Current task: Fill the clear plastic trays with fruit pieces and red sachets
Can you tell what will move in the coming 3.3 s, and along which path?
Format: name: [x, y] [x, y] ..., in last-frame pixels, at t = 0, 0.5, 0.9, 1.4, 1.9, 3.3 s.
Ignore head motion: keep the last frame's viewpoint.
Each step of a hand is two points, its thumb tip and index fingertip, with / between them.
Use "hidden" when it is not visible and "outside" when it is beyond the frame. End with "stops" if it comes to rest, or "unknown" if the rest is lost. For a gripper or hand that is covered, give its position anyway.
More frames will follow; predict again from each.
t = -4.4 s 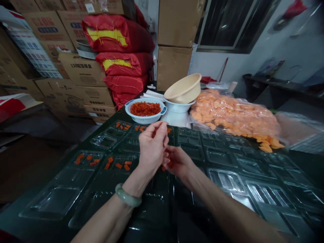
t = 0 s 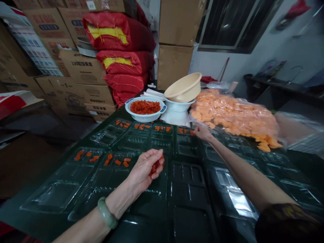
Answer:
first handful of red-orange fruit pieces: [155, 167] [169, 168] [174, 160] [181, 152] [198, 139] hidden
left hand: [164, 150]/[160, 158] [179, 156]/[177, 158] [183, 148]/[178, 151] [190, 141]/[185, 144] [203, 138]/[198, 138] [211, 133]/[216, 132]

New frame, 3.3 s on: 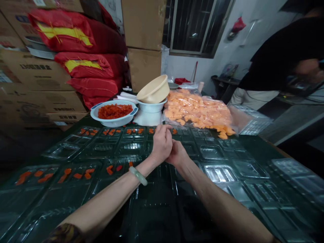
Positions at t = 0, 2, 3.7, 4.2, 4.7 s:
first handful of red-orange fruit pieces: hidden [114, 158] [108, 160] [115, 159] [118, 159]
left hand: [168, 130]/[173, 129] [123, 145]/[125, 147] [117, 148]/[119, 149] [123, 149]/[125, 149] [124, 153]/[127, 148]

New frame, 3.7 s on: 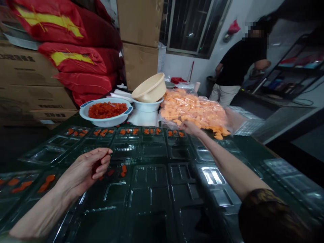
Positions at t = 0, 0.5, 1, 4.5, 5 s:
first handful of red-orange fruit pieces: [97, 165] [106, 163] [109, 164] hidden hidden
left hand: [108, 152]/[110, 153] [115, 152]/[118, 152] [116, 156]/[120, 151] unknown
right hand: [181, 128]/[183, 129] [192, 128]/[193, 131] [193, 128]/[193, 126] [198, 134]/[198, 136] unknown

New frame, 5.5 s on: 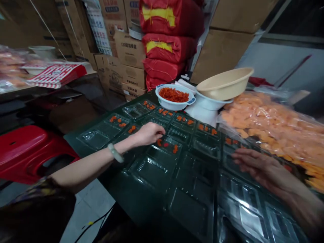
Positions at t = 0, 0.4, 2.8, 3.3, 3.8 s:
second handful of red-orange fruit pieces: hidden hidden hidden [232, 132] [259, 159]
left hand: [160, 135]/[163, 135] [156, 130]/[158, 131] unknown
right hand: [240, 156]/[238, 151] [184, 149]/[184, 157] unknown

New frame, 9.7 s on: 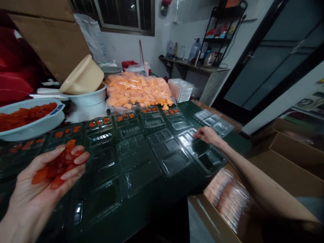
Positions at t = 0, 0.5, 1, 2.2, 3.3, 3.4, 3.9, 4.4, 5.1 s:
second handful of red-orange fruit pieces: hidden [85, 169] [100, 172] [89, 162] [40, 172] [40, 173] [36, 180] [29, 185] [26, 185]
red-orange fruit piece: [195, 136] [194, 130] hidden [194, 135] stops
red-orange fruit piece: hidden hidden hidden hidden [165, 135] [165, 135] [163, 134] [154, 135] [153, 144]
right hand: [197, 136]/[199, 136] [198, 131]/[197, 131] [188, 135]/[187, 131] [111, 157]/[108, 158] [168, 120]/[172, 123] [167, 122]/[169, 124] [163, 137]/[163, 136] [153, 129]/[153, 126] [154, 131]/[155, 127]

